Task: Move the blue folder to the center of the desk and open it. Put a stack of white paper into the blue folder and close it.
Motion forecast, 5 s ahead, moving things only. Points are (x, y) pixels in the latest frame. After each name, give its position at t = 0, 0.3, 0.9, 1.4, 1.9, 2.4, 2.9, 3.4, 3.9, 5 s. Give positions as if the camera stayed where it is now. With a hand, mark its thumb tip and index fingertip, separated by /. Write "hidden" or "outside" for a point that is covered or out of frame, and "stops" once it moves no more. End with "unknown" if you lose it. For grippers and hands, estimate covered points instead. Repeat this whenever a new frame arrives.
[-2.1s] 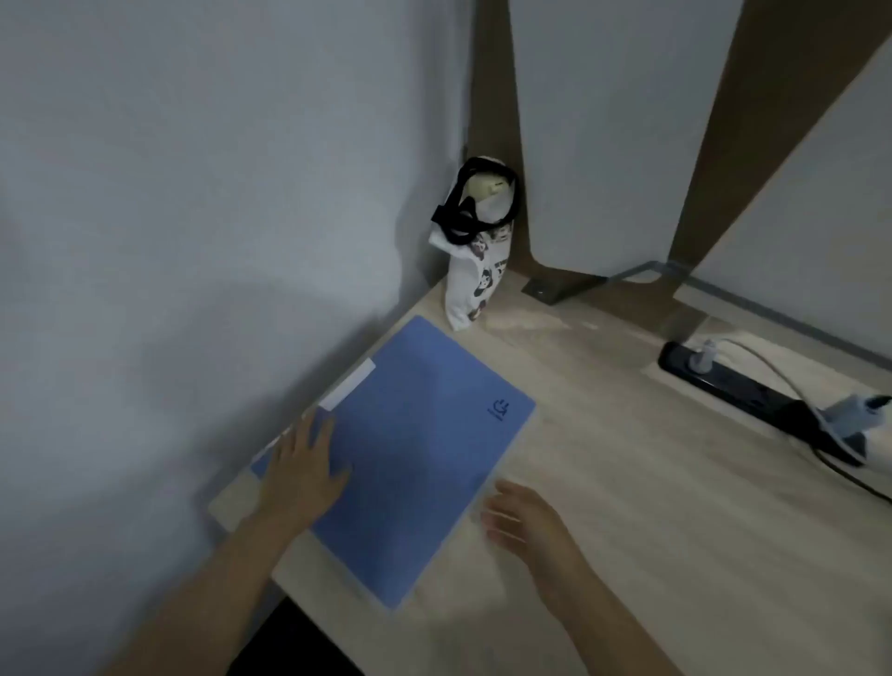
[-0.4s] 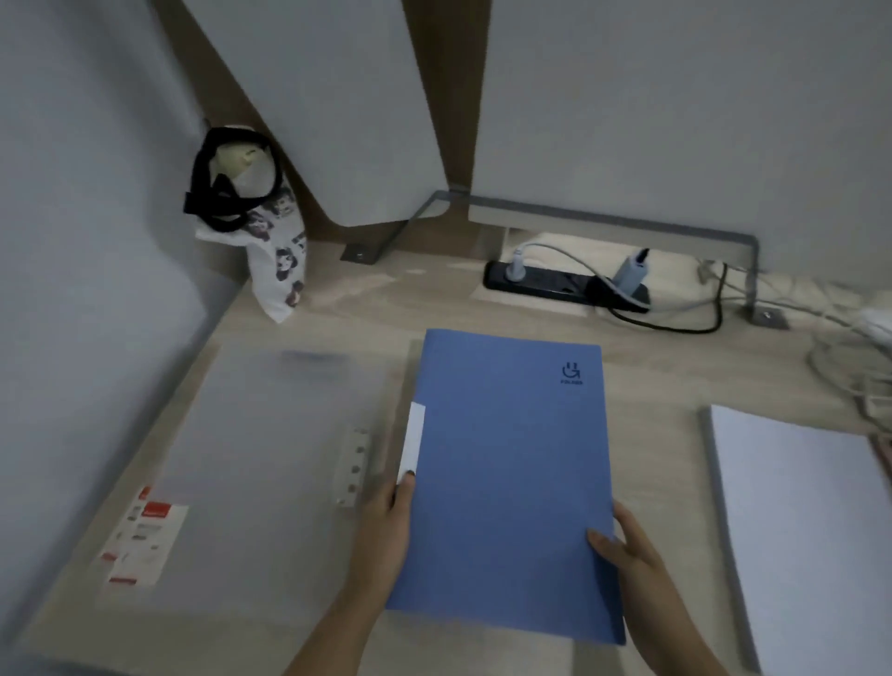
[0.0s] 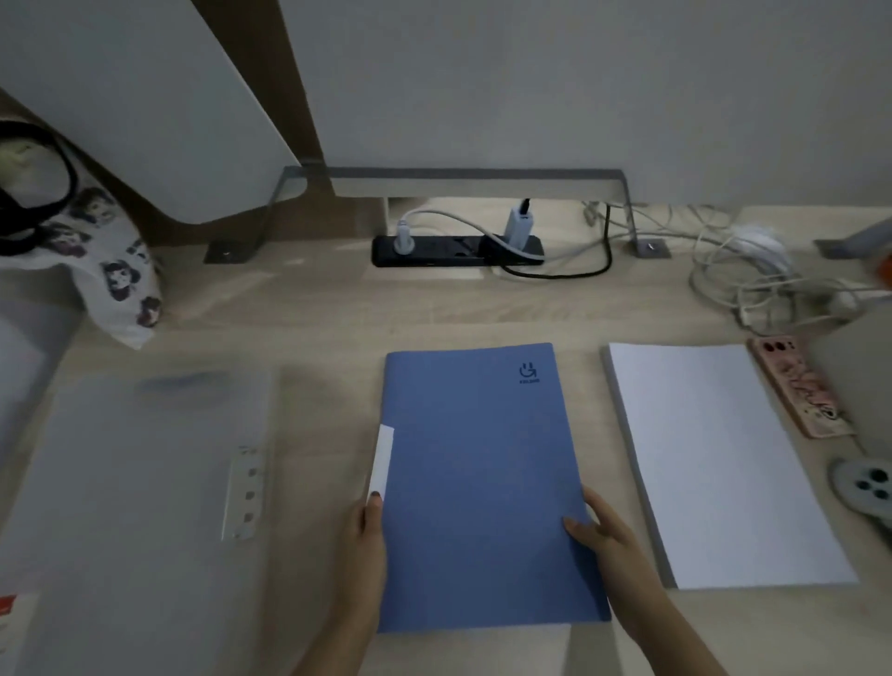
blue folder: (484, 484) (502, 491) (509, 487) (512, 487) (520, 483) (487, 483) (406, 494) (415, 487) (417, 483) (430, 469)
left hand: (371, 495)/(393, 500) (342, 466)/(375, 478) (459, 496)/(427, 442) (459, 506)/(430, 457) (464, 498)/(418, 440) (483, 442)/(469, 422) (241, 475)/(225, 424) (392, 515)/(405, 446) (395, 489)/(406, 449) (546, 469)/(534, 438)
right hand: (561, 516)/(555, 481) (575, 525)/(572, 487) (601, 516)/(602, 476) (593, 504)/(596, 474) (610, 463)/(581, 470) (437, 474)/(449, 420) (385, 518)/(400, 447) (393, 500)/(421, 449) (403, 499)/(421, 452) (671, 471)/(666, 443)

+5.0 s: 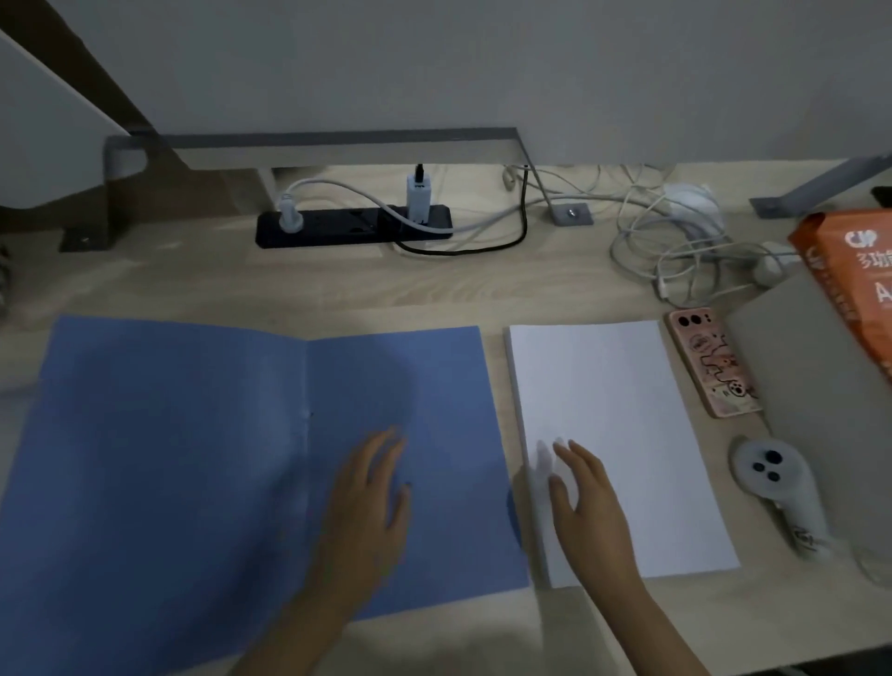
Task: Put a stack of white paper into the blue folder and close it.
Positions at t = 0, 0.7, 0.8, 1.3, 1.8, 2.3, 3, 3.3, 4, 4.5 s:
thin stack of white paper: (616, 446) (616, 446) (621, 447) (633, 444) (631, 443) (632, 443) (603, 444) (501, 455) (408, 459) (404, 459)
left hand: (409, 477)/(407, 440) (532, 462)/(544, 464) (534, 463)/(549, 460) (566, 462)/(592, 443) (561, 460)/(581, 439) (555, 464)/(558, 438) (546, 438)/(537, 415) (422, 454)/(400, 418) (351, 587)/(323, 524) (322, 610)/(299, 536)
right hand: (550, 470)/(552, 437) (558, 469)/(564, 439) (548, 467)/(563, 439) (573, 461)/(563, 439) (561, 469)/(561, 441) (573, 469)/(567, 454) (647, 454)/(666, 422) (578, 484)/(559, 469) (466, 490)/(456, 475) (467, 493)/(458, 478)

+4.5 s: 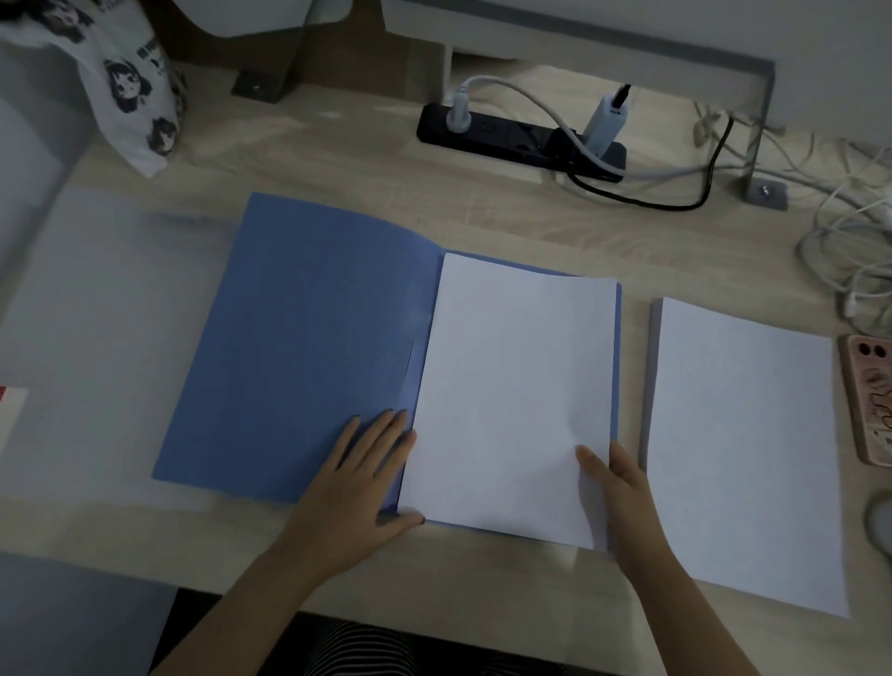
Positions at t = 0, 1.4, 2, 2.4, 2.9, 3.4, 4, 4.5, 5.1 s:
blue folder: (407, 379) (414, 377) (522, 399) (525, 401) (515, 404) (508, 420) (524, 409) (541, 421) (524, 423)
left hand: (423, 505)/(408, 433) (386, 504)/(386, 508) (448, 460)/(443, 436) (438, 447)/(437, 429) (425, 452)/(438, 444) (393, 364)/(442, 383) (426, 360)/(439, 391) (431, 350)/(386, 355) (412, 346)/(414, 381)
right hand: (581, 448)/(571, 431) (607, 425)/(577, 425) (653, 413)/(583, 407) (644, 405)/(575, 403) (596, 428)/(598, 413) (574, 442)/(564, 413) (591, 425)/(578, 403) (612, 433)/(601, 411) (595, 431)/(587, 411)

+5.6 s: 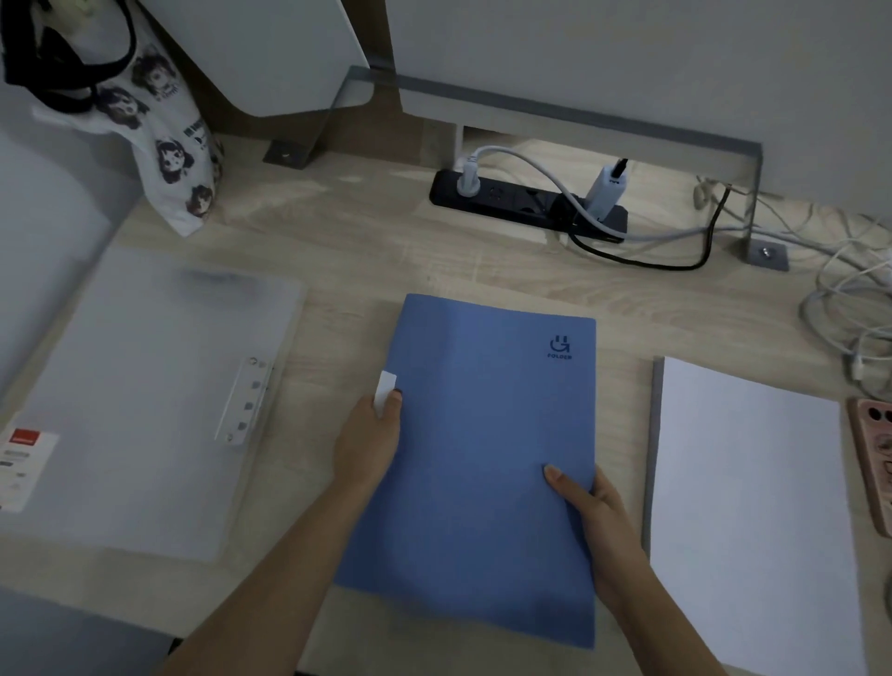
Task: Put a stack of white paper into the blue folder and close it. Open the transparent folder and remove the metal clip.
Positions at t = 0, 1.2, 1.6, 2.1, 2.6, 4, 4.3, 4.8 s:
blue folder: (482, 460) (385, 396) stops
transparent folder with metal clips: (153, 399) (147, 406) (184, 418) (444, 435) (535, 463) (408, 415) stops
left hand: (392, 388)/(380, 394) (108, 386)/(42, 368) (56, 372)/(82, 402) (355, 376)/(359, 400) (466, 447)/(428, 399) (200, 390)/(222, 384) (209, 400)/(228, 394) (206, 372)/(235, 379)
right hand: (544, 467)/(540, 446) (222, 421)/(253, 432) (275, 405)/(286, 366) (535, 468)/(553, 437) (630, 495)/(637, 460) (357, 456)/(423, 385) (361, 459)/(415, 386) (359, 456)/(416, 384)

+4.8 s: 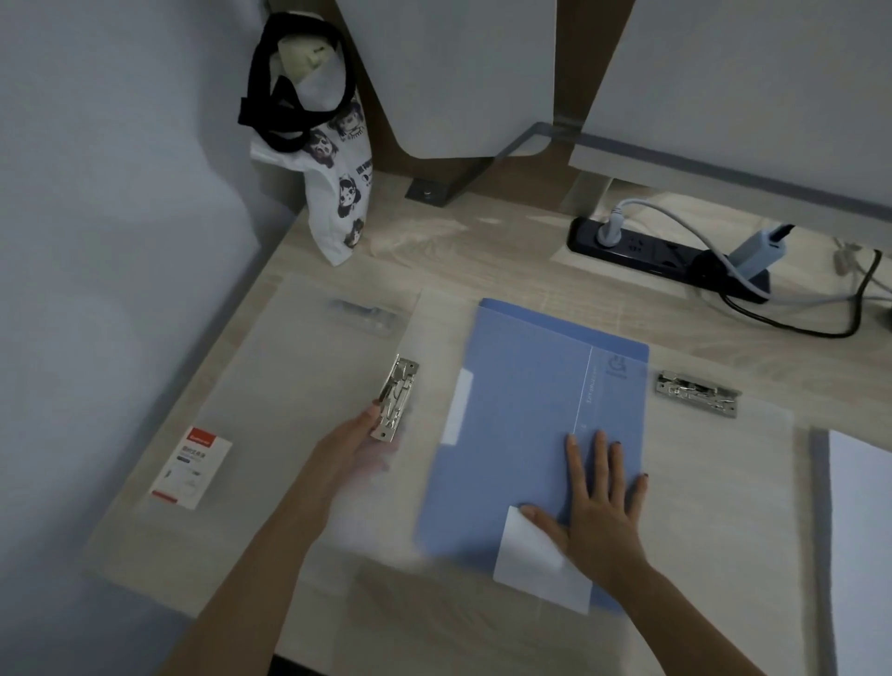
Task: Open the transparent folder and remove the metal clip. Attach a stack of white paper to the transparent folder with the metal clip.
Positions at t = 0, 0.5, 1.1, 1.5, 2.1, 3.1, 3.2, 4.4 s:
thin stack of white paper: (864, 557) (864, 557) (864, 557) (864, 557) (864, 557) (864, 557) (864, 557) outside
left hand: (383, 407)/(401, 415) (405, 318)/(400, 374) (556, 398)/(566, 382) (623, 431)/(603, 393) (625, 435)/(610, 386) (625, 429)/(606, 387) (666, 447)/(639, 403) outside
right hand: (530, 508)/(577, 435) (529, 495)/(576, 434) (601, 470)/(631, 425) (657, 397)/(671, 372) (667, 396)/(675, 377) (872, 487)/(849, 472) outside outside

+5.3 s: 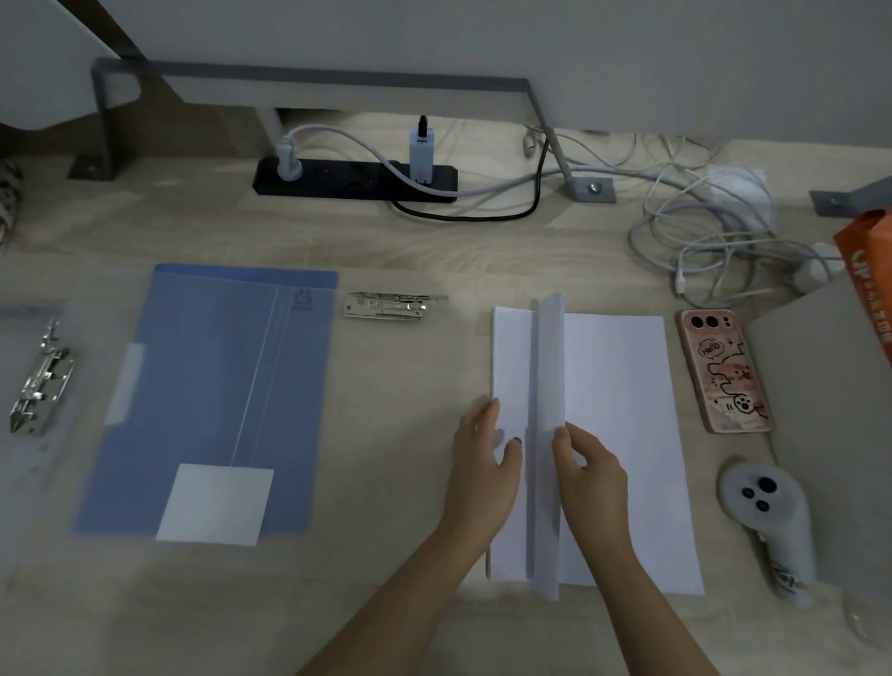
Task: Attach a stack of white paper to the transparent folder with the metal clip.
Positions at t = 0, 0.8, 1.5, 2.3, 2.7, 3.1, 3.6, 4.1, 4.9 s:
thin stack of white paper: (613, 449) (612, 447) (546, 432) (396, 457) (401, 445) stops
left hand: (513, 436)/(502, 394) (531, 445)/(511, 402) (449, 414)/(458, 393) (283, 417)/(271, 444) (281, 407)/(273, 425) (279, 407)/(268, 422) (278, 406)/(270, 421) (275, 407)/(264, 403) (334, 427)/(322, 375)
right hand: (562, 428)/(549, 442) (559, 431)/(545, 451) (617, 426)/(604, 419) (446, 439)/(437, 452) (447, 415)/(438, 418) (444, 414)/(435, 424) (447, 413)/(440, 424) (445, 411)/(449, 414) (442, 322)/(452, 311)

